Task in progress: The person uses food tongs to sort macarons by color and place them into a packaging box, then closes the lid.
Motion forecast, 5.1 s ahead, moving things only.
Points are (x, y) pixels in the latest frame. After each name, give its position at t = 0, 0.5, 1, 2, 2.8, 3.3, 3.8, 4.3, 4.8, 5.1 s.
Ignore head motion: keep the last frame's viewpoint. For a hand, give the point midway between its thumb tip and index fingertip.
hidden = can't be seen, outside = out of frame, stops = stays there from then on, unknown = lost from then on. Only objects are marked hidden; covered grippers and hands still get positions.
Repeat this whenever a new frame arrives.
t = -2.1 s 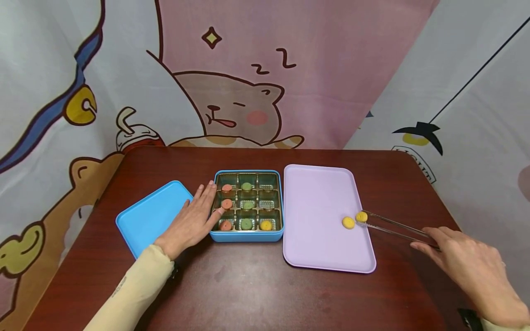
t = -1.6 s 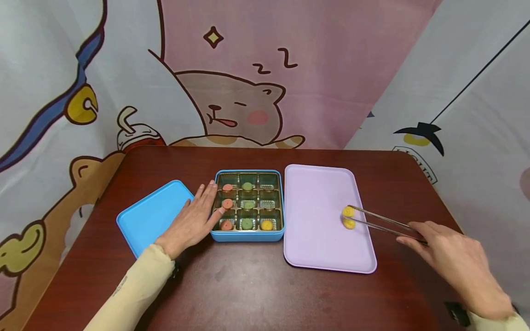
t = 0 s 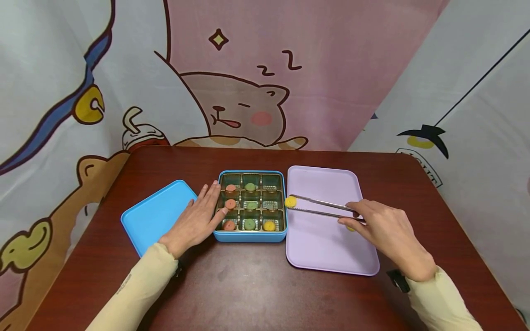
metal food tongs: (344, 212) (332, 208) (325, 203) (320, 198) (342, 213) (365, 220) (387, 225) (398, 231) (404, 236) (405, 237)
yellow macaron: (291, 201) (279, 199) (273, 198) (272, 205) stops
right hand: (350, 217) (337, 211) (329, 208) (327, 205) (348, 217) (372, 225) (393, 231) (405, 237) (414, 242) (416, 243)

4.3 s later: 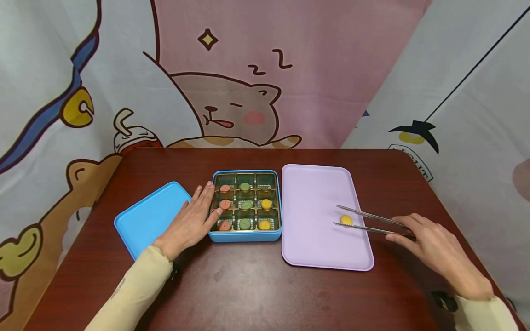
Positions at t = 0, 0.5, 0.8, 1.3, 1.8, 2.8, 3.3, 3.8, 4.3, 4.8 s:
metal food tongs: (391, 226) (397, 231) (397, 232) (397, 232) (395, 229) (371, 212) (354, 199) (337, 190) (325, 183) (317, 180)
yellow macaron: (346, 221) (346, 221) (347, 221) (347, 221) (344, 218) (319, 203) (301, 193) (287, 186) (275, 180) (269, 179)
right hand: (398, 232) (407, 237) (408, 238) (407, 237) (404, 234) (378, 217) (359, 204) (343, 194) (329, 186) (320, 183)

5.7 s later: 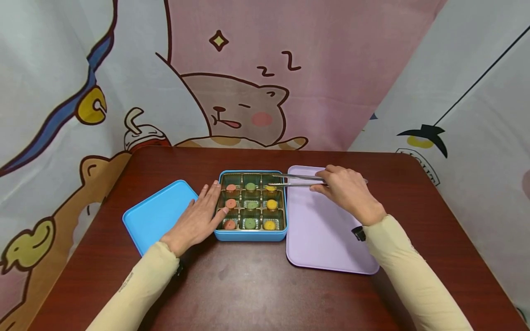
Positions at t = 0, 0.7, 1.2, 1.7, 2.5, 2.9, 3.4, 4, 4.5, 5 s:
metal food tongs: (318, 181) (349, 194) (391, 217) (413, 226) (422, 231) (419, 234) (419, 234) (423, 237) stops
right hand: (321, 184) (355, 200) (399, 223) (421, 229) (433, 238) (431, 242) (430, 236) (353, 210) (274, 226) (242, 238)

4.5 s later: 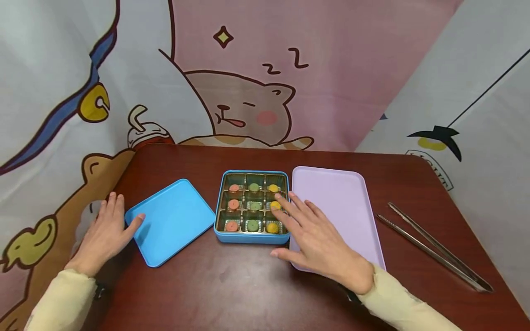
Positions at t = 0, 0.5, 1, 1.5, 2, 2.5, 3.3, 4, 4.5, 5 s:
blue box lid: (170, 221) (170, 221) (168, 222) (159, 214) (157, 191) (188, 157) (250, 154) (264, 155) (260, 163) (261, 175)
left hand: (136, 206) (133, 220) (130, 210) (121, 183) (120, 156) (151, 122) (219, 118) (225, 136) (209, 143) (220, 162)
right hand: (277, 231) (244, 242) (258, 229) unknown

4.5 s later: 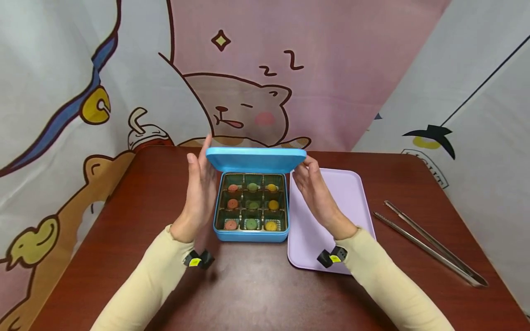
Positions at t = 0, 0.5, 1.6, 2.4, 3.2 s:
blue box lid: (257, 160) (258, 172) (258, 191) (254, 199) hidden
left hand: (208, 142) (218, 161) (237, 195) (237, 206) unknown
right hand: (309, 159) (307, 162) (293, 197) (284, 209) unknown

